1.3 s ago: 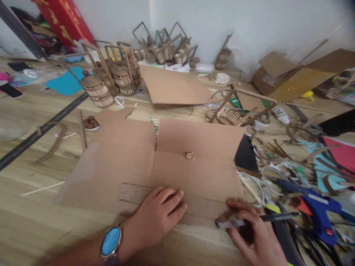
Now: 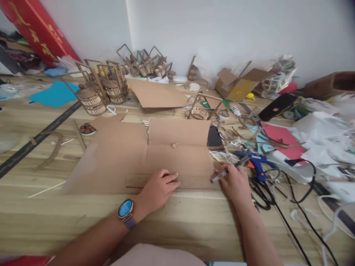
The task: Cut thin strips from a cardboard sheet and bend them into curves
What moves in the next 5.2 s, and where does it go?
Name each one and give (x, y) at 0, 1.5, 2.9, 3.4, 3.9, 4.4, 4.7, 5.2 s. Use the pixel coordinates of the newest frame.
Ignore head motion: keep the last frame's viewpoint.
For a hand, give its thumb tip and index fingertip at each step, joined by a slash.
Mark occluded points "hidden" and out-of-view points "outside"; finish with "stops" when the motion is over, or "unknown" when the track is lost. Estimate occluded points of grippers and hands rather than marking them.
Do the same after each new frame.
black and clear pen: (227, 171) (227, 183) (227, 185) (226, 185) stops
left hand: (173, 186)/(180, 184) (174, 185)/(181, 182) (159, 183)/(172, 182) (162, 183)/(172, 182) stops
right hand: (217, 170)/(221, 173) (214, 184)/(218, 186) (219, 187)/(216, 186) stops

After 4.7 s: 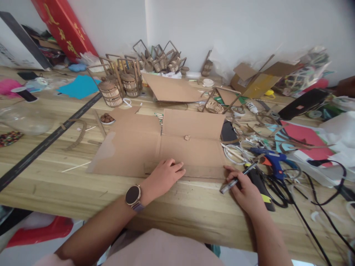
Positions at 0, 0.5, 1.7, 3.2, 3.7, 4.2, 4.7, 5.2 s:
left hand: (174, 173)/(184, 172) (176, 174)/(184, 172) (154, 169)/(171, 167) (151, 169)/(169, 168) (153, 170)/(169, 168) stops

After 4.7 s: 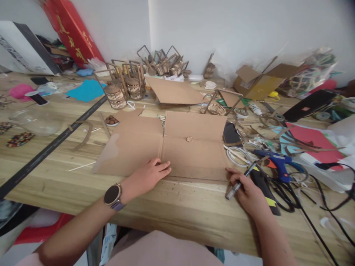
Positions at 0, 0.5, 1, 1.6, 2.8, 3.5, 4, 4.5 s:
black and clear pen: (240, 182) (240, 180) (240, 180) (242, 180) (240, 180) (240, 180) (239, 180) (262, 194)
left hand: (156, 172)/(170, 170) (156, 173)/(170, 171) (159, 167)/(170, 171) (162, 175)/(170, 171) (161, 169)/(170, 172) (170, 165)/(170, 171) (186, 170)/(185, 179) (187, 171)/(185, 176)
right hand: (234, 184)/(231, 184) (234, 184)/(230, 183) (234, 185)/(231, 183) (233, 183)/(230, 183) (230, 181)/(228, 181) (230, 181)/(228, 181) (230, 180)/(228, 182) (250, 176)/(245, 173)

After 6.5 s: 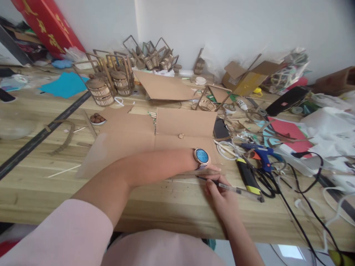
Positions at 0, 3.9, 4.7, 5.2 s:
black and clear pen: (230, 188) (230, 186) (201, 187) (183, 183)
right hand: (208, 179)/(206, 183) (223, 173)/(219, 168) (182, 178)/(179, 177) (166, 177)/(164, 178)

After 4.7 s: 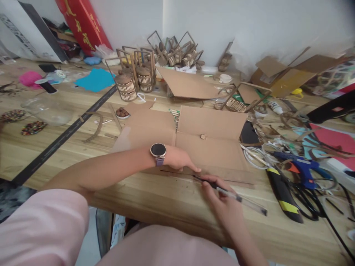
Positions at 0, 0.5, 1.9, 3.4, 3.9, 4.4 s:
large flattened cardboard sheet: (179, 141) (179, 141) (179, 141) (190, 145) (192, 147) (195, 146)
clear plastic ruler: (205, 174) (205, 172) (202, 173) (214, 174) (188, 164) (177, 170)
black and clear pen: (229, 194) (207, 186) (259, 184) hidden (240, 177) (225, 177)
left hand: (181, 169)/(199, 172) (180, 169)/(198, 173) (180, 169)/(198, 171) (191, 180)/(201, 167) (148, 153)/(156, 150) (133, 160)/(136, 156)
right hand: (206, 181)/(202, 179) (189, 178)/(186, 178) (250, 173)/(253, 176) unknown

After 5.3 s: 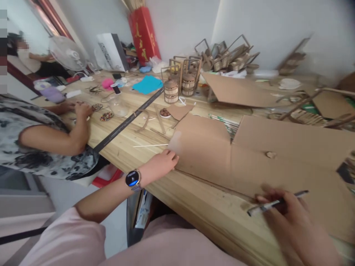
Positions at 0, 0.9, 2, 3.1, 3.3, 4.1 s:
left hand: (172, 168)/(176, 159) (175, 165)/(181, 160) (169, 161)/(176, 160) stops
right hand: (260, 200)/(263, 194) (275, 199)/(272, 200) (268, 199)/(266, 197) (266, 196)/(261, 197) stops

